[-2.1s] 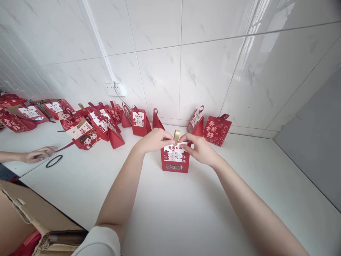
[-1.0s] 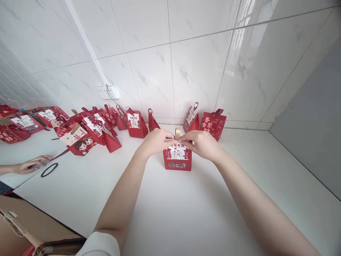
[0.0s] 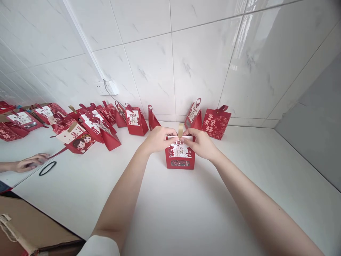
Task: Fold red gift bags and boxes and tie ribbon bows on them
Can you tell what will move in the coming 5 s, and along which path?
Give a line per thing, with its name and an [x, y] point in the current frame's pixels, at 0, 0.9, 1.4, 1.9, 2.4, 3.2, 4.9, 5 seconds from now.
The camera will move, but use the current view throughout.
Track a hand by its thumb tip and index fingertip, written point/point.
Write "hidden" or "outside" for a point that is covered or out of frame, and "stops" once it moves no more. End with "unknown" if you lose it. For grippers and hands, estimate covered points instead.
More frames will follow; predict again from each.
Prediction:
red gift box with gold ribbon loop: [180, 153] [181, 155] [180, 154] [181, 156] [181, 156] [180, 156] [178, 148] [177, 141]
left hand: [178, 139]/[176, 141] [176, 143]/[176, 145] [176, 144]/[176, 146] [180, 146]/[176, 147] [181, 145]/[170, 149] [183, 146]/[169, 145] unknown
right hand: [182, 139]/[183, 140] [187, 143]/[184, 144] [187, 145]/[185, 144] [194, 139]/[187, 140] [189, 142]/[183, 143] [181, 138]/[183, 140] [188, 142]/[185, 139] [188, 140]/[184, 136]

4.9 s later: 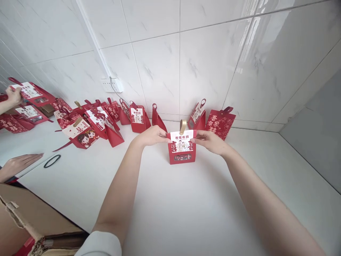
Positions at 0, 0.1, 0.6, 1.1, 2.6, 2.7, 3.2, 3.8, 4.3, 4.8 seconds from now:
red gift box with gold ribbon loop: [182, 146] [180, 139] [182, 132] [185, 134] [186, 137] [184, 137] [187, 135] [186, 134] [188, 136] [191, 134]
right hand: [192, 140]/[188, 138] [191, 139]/[187, 135] [191, 142]/[192, 139] [193, 138]/[190, 139] [196, 148]/[196, 146] [195, 148]/[195, 148] [192, 147]/[197, 148] [193, 146]/[193, 147] [187, 153]/[191, 152] [206, 133]/[201, 135]

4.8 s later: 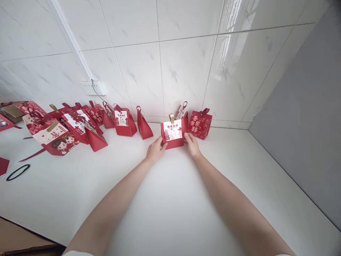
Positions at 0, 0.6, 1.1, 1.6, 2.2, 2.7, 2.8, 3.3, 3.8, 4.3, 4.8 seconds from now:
red gift box with gold ribbon loop: [174, 134] [172, 135] [170, 138] [174, 139] [173, 136] [170, 138] [170, 138] [170, 138] [170, 140] [169, 138] [171, 136]
left hand: [167, 142]/[165, 142] [165, 141]/[160, 136] [164, 144]/[162, 140] [170, 144]/[167, 149] [165, 139]/[164, 138] [162, 140]/[163, 139] [162, 141]/[163, 139] [163, 150]/[164, 143] [161, 153]/[164, 144] [161, 141]/[160, 135] [163, 141]/[163, 133]
right hand: [187, 133]/[183, 135] [183, 135]/[183, 139] [182, 136]/[182, 138] [174, 131]/[172, 124] [182, 130]/[184, 128] [180, 142]/[179, 140] [180, 142]/[179, 140] [180, 153]/[181, 148] [180, 154]/[180, 152] [183, 140]/[182, 142] [185, 141]/[185, 130]

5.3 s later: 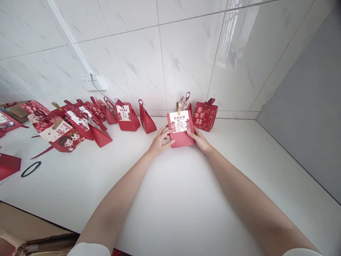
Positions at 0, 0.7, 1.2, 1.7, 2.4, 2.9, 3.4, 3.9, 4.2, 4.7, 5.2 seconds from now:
red gift box with gold ribbon loop: [181, 129] [175, 133] [176, 132] [175, 131] [174, 130] [172, 129] [169, 129] [170, 136] [175, 134] [174, 135] [172, 137]
left hand: [173, 141]/[174, 130] [177, 142]/[174, 127] [174, 138]/[172, 130] [174, 141]/[169, 142] [173, 143]/[170, 147] [173, 139]/[166, 136] [159, 129]/[162, 130] [158, 130]/[160, 130] [169, 137]/[169, 131] [166, 134]/[169, 132] [164, 132]/[167, 134]
right hand: [190, 131]/[188, 124] [179, 138]/[180, 129] [180, 139]/[182, 140] [181, 140]/[184, 144] [184, 142]/[185, 146] [178, 145]/[178, 139] [180, 139]/[184, 124] [180, 139]/[185, 142] [186, 135]/[186, 128] [185, 135]/[184, 132] [179, 140]/[178, 135]

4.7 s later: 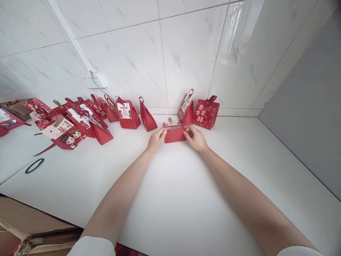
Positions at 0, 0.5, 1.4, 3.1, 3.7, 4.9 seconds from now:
red gift box with gold ribbon loop: [175, 132] [173, 134] [172, 134] [172, 134] [172, 134] [167, 126]
left hand: [167, 132]/[169, 129] [164, 130]/[167, 131] [162, 129]/[165, 127] [170, 135]/[167, 128] [172, 139]/[167, 127] [158, 127]/[161, 124]
right hand: [185, 133]/[184, 129] [180, 137]/[179, 133] [180, 137]/[179, 132] [179, 135]/[187, 127] [178, 138]/[181, 139] [177, 139]/[170, 133]

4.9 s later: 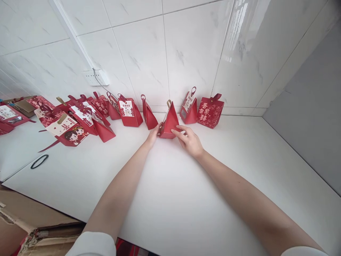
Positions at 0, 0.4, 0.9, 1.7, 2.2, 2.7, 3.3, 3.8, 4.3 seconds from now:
red gift box with gold ribbon loop: [169, 124] [172, 126] [177, 132] [175, 128] [175, 127] [175, 127] [175, 127] [176, 128] [178, 129]
left hand: [160, 125]/[163, 122] [169, 131]/[167, 121] [174, 147]/[173, 124] [171, 135]/[170, 127] [170, 138]/[168, 142] [169, 138]/[168, 141] [169, 141]/[168, 143] [171, 141]/[168, 145] [174, 136]/[171, 138]
right hand: [179, 137]/[172, 131] [178, 137]/[185, 120] [177, 143]/[179, 125] [178, 138]/[180, 129] [182, 137]/[182, 139] [182, 138]/[182, 140] [183, 139]/[183, 140] [183, 140]/[185, 142] [182, 134]/[184, 136]

